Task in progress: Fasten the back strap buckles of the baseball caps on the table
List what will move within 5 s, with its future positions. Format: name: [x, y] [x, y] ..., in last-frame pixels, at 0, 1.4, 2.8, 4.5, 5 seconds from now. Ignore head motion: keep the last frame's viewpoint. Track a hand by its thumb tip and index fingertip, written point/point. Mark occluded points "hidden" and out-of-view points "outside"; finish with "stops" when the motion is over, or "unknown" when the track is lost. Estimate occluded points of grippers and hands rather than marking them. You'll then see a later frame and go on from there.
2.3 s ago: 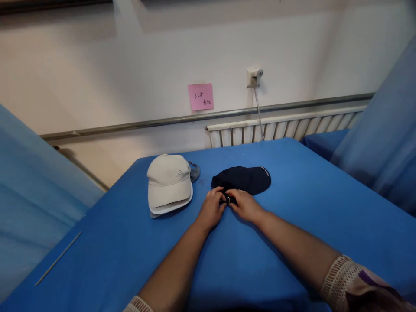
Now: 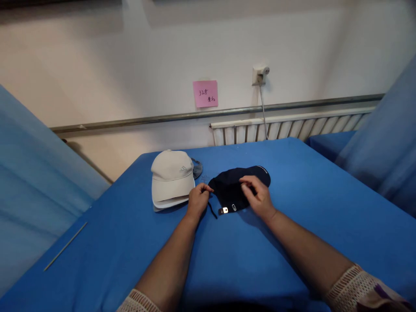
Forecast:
navy baseball cap: [237, 184] [218, 170] [167, 168] stops
left hand: [208, 193]/[212, 192] [216, 184]/[214, 185] [220, 198]/[220, 195] [208, 146]/[214, 165] [210, 147]/[215, 166]
right hand: [245, 187]/[241, 180] [241, 190]/[241, 188] [238, 187]/[240, 193] unknown

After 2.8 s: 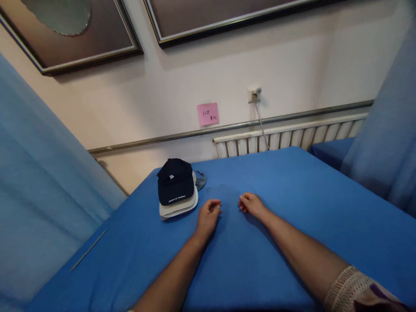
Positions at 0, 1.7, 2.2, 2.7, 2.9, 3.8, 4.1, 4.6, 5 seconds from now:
navy baseball cap: [175, 180] [175, 180] [175, 180] [175, 180] [175, 180] [173, 180] [173, 178] [240, 191] [244, 193]
left hand: [219, 207]/[220, 204] [208, 160]/[213, 176] [209, 161]/[215, 177] [219, 177]/[219, 185] [211, 194]/[210, 196] [186, 194]/[187, 198] [184, 192]/[185, 197] [207, 190]/[205, 200] [222, 169]/[217, 172]

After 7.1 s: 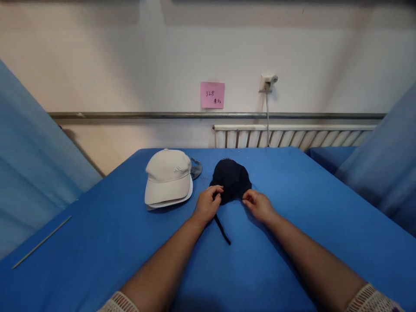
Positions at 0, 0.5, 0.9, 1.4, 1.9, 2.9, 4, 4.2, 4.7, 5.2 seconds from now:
left hand: [219, 197]/[225, 192] [234, 204]/[238, 197] [234, 204]/[238, 198] [213, 213]/[220, 209] [228, 210]/[233, 210] [228, 205]/[228, 205] [232, 206]/[229, 207] [232, 206]/[230, 208] [232, 207]/[234, 207] [232, 206]/[234, 206]

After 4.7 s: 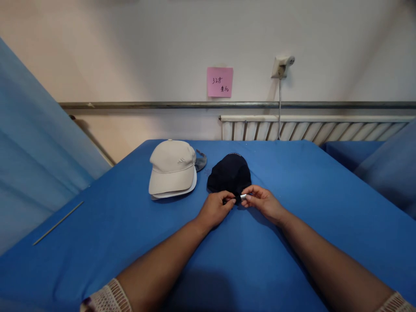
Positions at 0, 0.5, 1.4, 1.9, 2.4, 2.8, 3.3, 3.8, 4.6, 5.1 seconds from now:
right hand: [245, 197]/[244, 195] [245, 201]/[239, 197] [243, 201]/[239, 198] [243, 201]/[240, 198] [244, 201]/[241, 197] [243, 201]/[241, 198] [243, 201]/[241, 198] [242, 204]/[241, 202] [241, 204]/[239, 203] [242, 202]/[240, 198]

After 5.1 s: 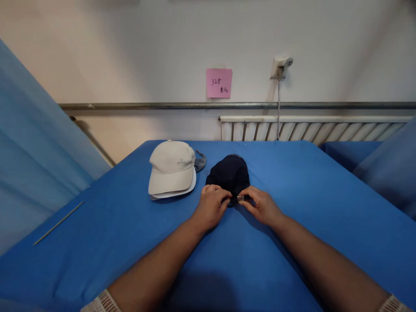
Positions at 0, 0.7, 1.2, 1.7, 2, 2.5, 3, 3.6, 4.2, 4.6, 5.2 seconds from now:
left hand: [229, 201]/[234, 198] [232, 204]/[235, 200] [236, 204]/[237, 201] [237, 206]/[234, 199] [236, 205]/[233, 201] [235, 206]/[235, 200] [234, 204]/[235, 196] [235, 201]/[235, 195] [239, 200]/[236, 193] stops
right hand: [242, 202]/[240, 198] [241, 202]/[239, 200] [240, 203]/[238, 201] [240, 206]/[237, 196] [252, 186]/[252, 186] [241, 197]/[245, 200] [240, 205]/[236, 201] [240, 204]/[238, 203] [241, 203]/[238, 193] [245, 199]/[244, 199] [243, 199]/[244, 195]

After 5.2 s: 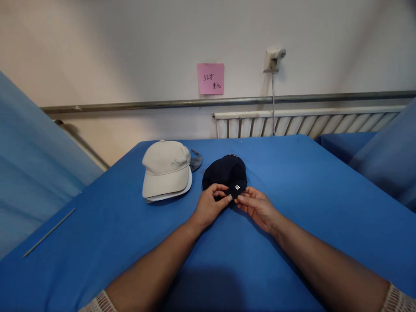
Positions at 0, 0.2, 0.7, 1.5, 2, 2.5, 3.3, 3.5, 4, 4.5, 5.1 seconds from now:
right hand: [239, 198]/[240, 193] [239, 195]/[242, 197] [239, 194]/[242, 194] [240, 193]/[243, 192] [234, 199]/[237, 200] [233, 199]/[238, 199] [233, 197]/[237, 201] [233, 198]/[238, 201] [234, 197]/[238, 201] [235, 195]/[239, 202] [244, 190]/[245, 188]

